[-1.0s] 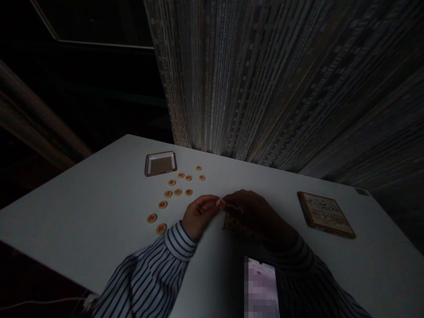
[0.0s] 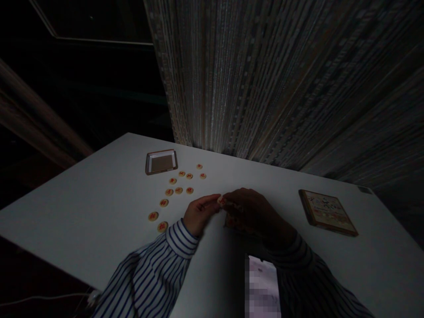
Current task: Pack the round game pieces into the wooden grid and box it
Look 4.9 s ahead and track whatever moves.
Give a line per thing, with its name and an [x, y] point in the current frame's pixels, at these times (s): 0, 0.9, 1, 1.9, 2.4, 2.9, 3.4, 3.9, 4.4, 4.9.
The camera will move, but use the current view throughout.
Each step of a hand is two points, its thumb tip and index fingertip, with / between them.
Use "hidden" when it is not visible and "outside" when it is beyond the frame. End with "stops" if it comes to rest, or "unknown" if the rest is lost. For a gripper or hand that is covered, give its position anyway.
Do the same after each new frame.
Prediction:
right hand: [224, 205]/[222, 202] [226, 206]/[223, 205] [226, 206]/[224, 206] [240, 211]/[236, 207] [236, 213]/[238, 214] stops

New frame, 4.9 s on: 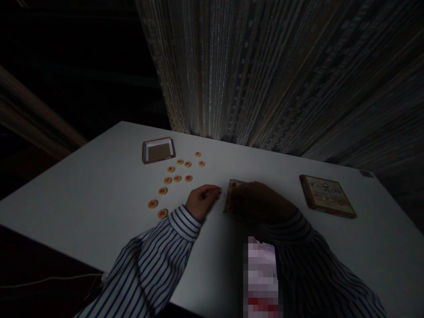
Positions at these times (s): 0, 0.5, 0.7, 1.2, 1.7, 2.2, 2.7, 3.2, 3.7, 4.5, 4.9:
left hand: [220, 191]/[220, 190] [220, 192]/[220, 191] [220, 196]/[221, 193] [223, 210]/[225, 202] [222, 212]/[226, 205] [224, 214]/[228, 207] [223, 214]/[228, 208] [224, 214]/[228, 208] [224, 214]/[228, 208] [222, 212]/[227, 209] [221, 211]/[223, 210]
right hand: [236, 200]/[236, 201] [244, 191]/[242, 190] [250, 189]/[247, 188] [266, 216]/[267, 199] [263, 221]/[261, 203] [262, 221]/[258, 205] [262, 221]/[258, 205] [262, 221]/[258, 205] [262, 218]/[256, 210] [265, 216]/[261, 210] [268, 216]/[263, 214]

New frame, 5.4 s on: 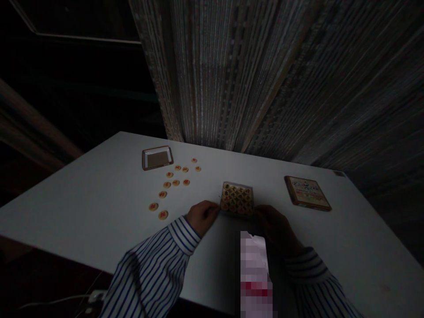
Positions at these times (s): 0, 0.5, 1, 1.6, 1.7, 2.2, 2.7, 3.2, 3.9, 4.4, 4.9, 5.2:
left hand: [216, 209]/[219, 210] [216, 210]/[219, 209] [216, 210]/[219, 209] [214, 210]/[218, 208] [213, 209]/[217, 207] [207, 211]/[210, 210] [177, 200]/[180, 201] [168, 191]/[174, 186] [175, 187]/[178, 181] [176, 182]/[178, 178] [177, 182]/[181, 172] [181, 182]/[183, 171]
right hand: [257, 211]/[254, 211] [258, 212]/[254, 211] [258, 212]/[254, 211] [260, 211]/[257, 209] [261, 211]/[257, 209] [257, 209]/[253, 208] [223, 195]/[221, 198] [201, 190]/[200, 193] [192, 189]/[191, 188] [193, 190]/[192, 187] [196, 187]/[194, 184] [199, 187]/[197, 184]

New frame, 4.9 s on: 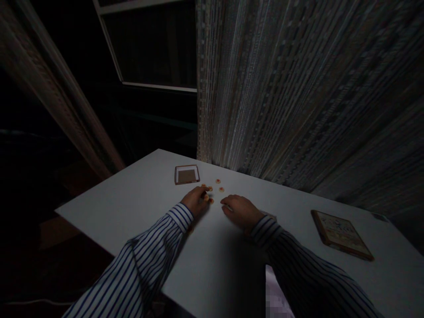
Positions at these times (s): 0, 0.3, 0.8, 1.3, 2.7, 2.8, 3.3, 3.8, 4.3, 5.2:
round wooden game piece with red character: [207, 198] [209, 196] [219, 197] [231, 200] [248, 205] [248, 205] [252, 205] [255, 205] [255, 206] [252, 210]
left hand: [206, 199]/[210, 191] [211, 200]/[213, 190] [222, 204]/[219, 191] [233, 207]/[230, 192] [249, 211]/[245, 202] [250, 211]/[246, 202] [253, 210]/[250, 202] [254, 208]/[252, 200] [253, 208]/[252, 202] [252, 211]/[249, 208]
right hand: [223, 207]/[220, 204] [227, 207]/[223, 204] [233, 206]/[228, 202] [238, 207]/[235, 201] [250, 210]/[249, 206] [251, 210]/[250, 206] [254, 211]/[253, 206] [257, 209]/[257, 206] [259, 208]/[256, 210] [258, 210]/[252, 212]

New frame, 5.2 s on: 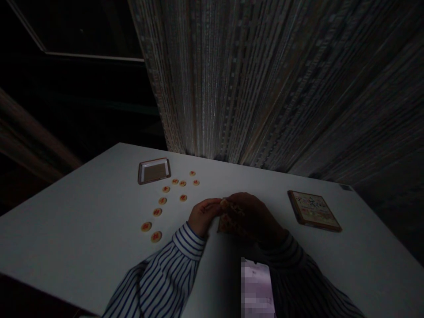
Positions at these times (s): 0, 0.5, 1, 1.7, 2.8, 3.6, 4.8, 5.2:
left hand: [223, 205]/[222, 201] [224, 206]/[223, 202] [223, 207]/[223, 202] [222, 205]/[220, 202] [221, 211]/[221, 207] [222, 213]/[222, 209] stops
right hand: [228, 206]/[225, 207] [228, 207]/[224, 206] [227, 210]/[225, 207] [230, 210]/[227, 208] [237, 217]/[235, 217] [235, 218]/[238, 219] stops

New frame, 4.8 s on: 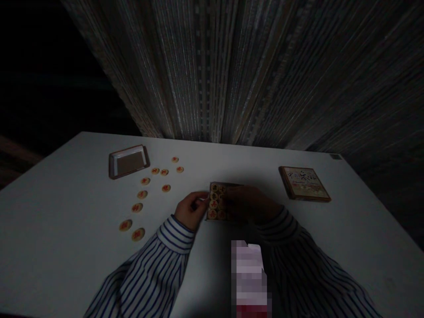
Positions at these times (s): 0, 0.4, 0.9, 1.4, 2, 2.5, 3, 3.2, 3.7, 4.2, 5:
left hand: [208, 201]/[208, 196] [209, 201]/[209, 196] [209, 203]/[213, 198] [211, 204]/[214, 200] [210, 204]/[214, 201] [207, 203]/[212, 199] [205, 200]/[209, 197] [204, 199]/[208, 197] [202, 198]/[204, 194] [200, 195]/[202, 192] [191, 204]/[196, 200]
right hand: [226, 203]/[228, 205] [225, 204]/[228, 206] [224, 204]/[228, 206] [224, 203]/[227, 205] [225, 204]/[227, 205] [225, 202]/[227, 204] [229, 197]/[227, 196] [230, 191]/[228, 191] [229, 184]/[227, 186] [226, 184]/[223, 184] [220, 185]/[217, 184]

